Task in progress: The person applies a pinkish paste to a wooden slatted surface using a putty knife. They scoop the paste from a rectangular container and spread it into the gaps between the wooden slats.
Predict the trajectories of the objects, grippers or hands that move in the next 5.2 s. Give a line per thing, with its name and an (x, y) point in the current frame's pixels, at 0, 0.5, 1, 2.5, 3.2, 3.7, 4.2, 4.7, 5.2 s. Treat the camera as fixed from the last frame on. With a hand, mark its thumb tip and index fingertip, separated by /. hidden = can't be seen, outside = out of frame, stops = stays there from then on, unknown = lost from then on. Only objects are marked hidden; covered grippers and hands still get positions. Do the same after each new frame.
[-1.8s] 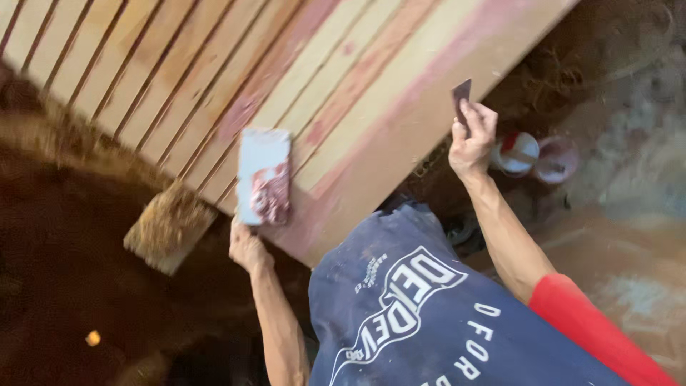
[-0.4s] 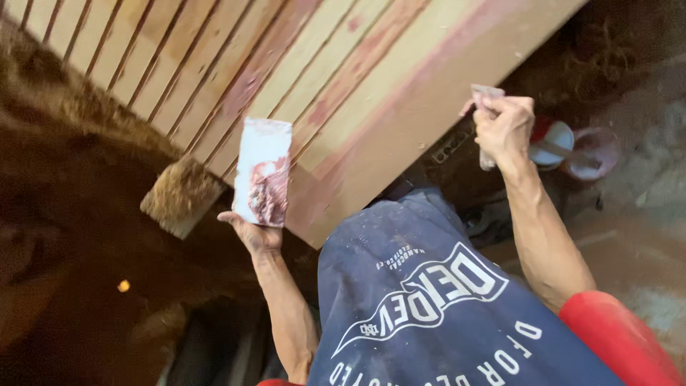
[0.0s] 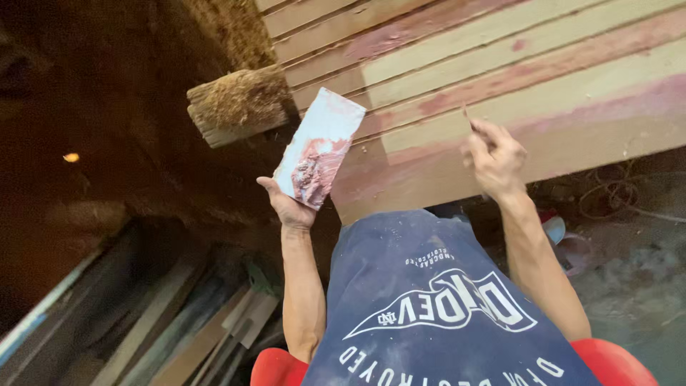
white rectangular putty board with pink paste: (319, 148) (294, 168) (298, 161) (295, 165) (298, 165) (297, 165) (300, 163) (301, 162) (305, 154)
metal putty knife: (476, 142) (405, 75) (416, 78) (440, 61) (458, 20) (376, 28) (372, 15) (388, 13) (423, 1)
left hand: (255, 177)/(293, 147) (237, 205)/(277, 166) (240, 194)/(280, 160) (247, 207)/(278, 168) (251, 209)/(281, 171) (253, 212)/(282, 173) (256, 213)/(284, 173) (256, 210)/(283, 171) (261, 199)/(288, 163)
right hand: (471, 139)/(471, 123) (398, 82)/(394, 63) (413, 66)/(417, 62) (438, 65)/(415, 67) (461, 34)/(433, 46) (399, 53)/(372, 65) (381, 15)/(363, 38) (394, 36)/(369, 48) (428, 16)/(399, 33)

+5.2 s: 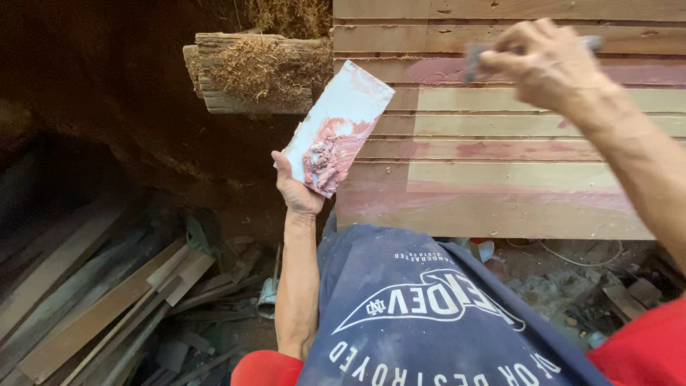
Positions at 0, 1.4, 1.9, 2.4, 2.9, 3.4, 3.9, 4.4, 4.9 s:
white rectangular putty board with pink paste: (338, 129) (380, 107) (318, 119) stops
metal putty knife: (525, 55) (441, 168) (494, 73) (481, 54) (466, 69) (541, 74) (513, 78) (474, 88) (568, 131)
left hand: (269, 153)/(308, 126) (310, 138)/(343, 118) (257, 166)/(284, 131) (256, 169)/(283, 137) (260, 168)/(286, 134) (258, 165)/(285, 134) (262, 168)/(288, 134) (264, 164)/(292, 130) (257, 153)/(289, 122)
right hand: (520, 71)/(485, 67) (435, 181)/(420, 168) (505, 78)/(462, 82) (502, 54)/(460, 56) (457, 78)/(428, 76) (542, 84)/(504, 75) (505, 96)/(490, 73) (456, 100)/(442, 86) (562, 112)/(574, 105)

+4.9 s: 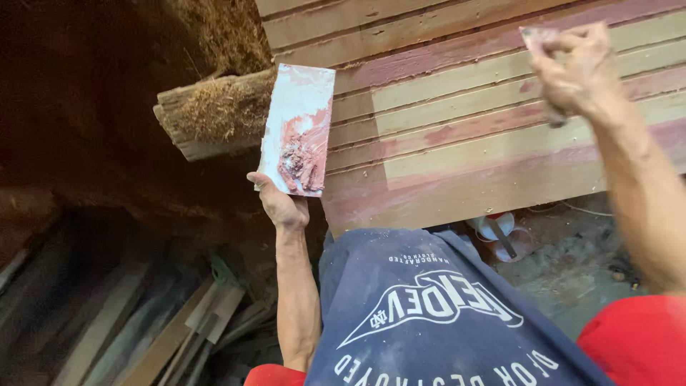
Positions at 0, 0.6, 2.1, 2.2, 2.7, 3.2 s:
white rectangular putty board with pink paste: (298, 130) (281, 127) (289, 96) (291, 96) (360, 76) (355, 89)
metal putty knife: (547, 73) (376, 101) (451, 49) (438, 57) (426, 144) (444, 173)
left hand: (246, 176)/(272, 141) (230, 173)/(255, 137) (244, 146)/(264, 115) (246, 147)/(266, 115) (300, 128)/(331, 103) (296, 153)/(316, 112)
right hand: (534, 56)/(546, 46) (380, 82)/(396, 85) (463, 34)/(460, 45) (450, 30)/(444, 59) (419, 155)/(425, 132) (436, 180)/(434, 164)

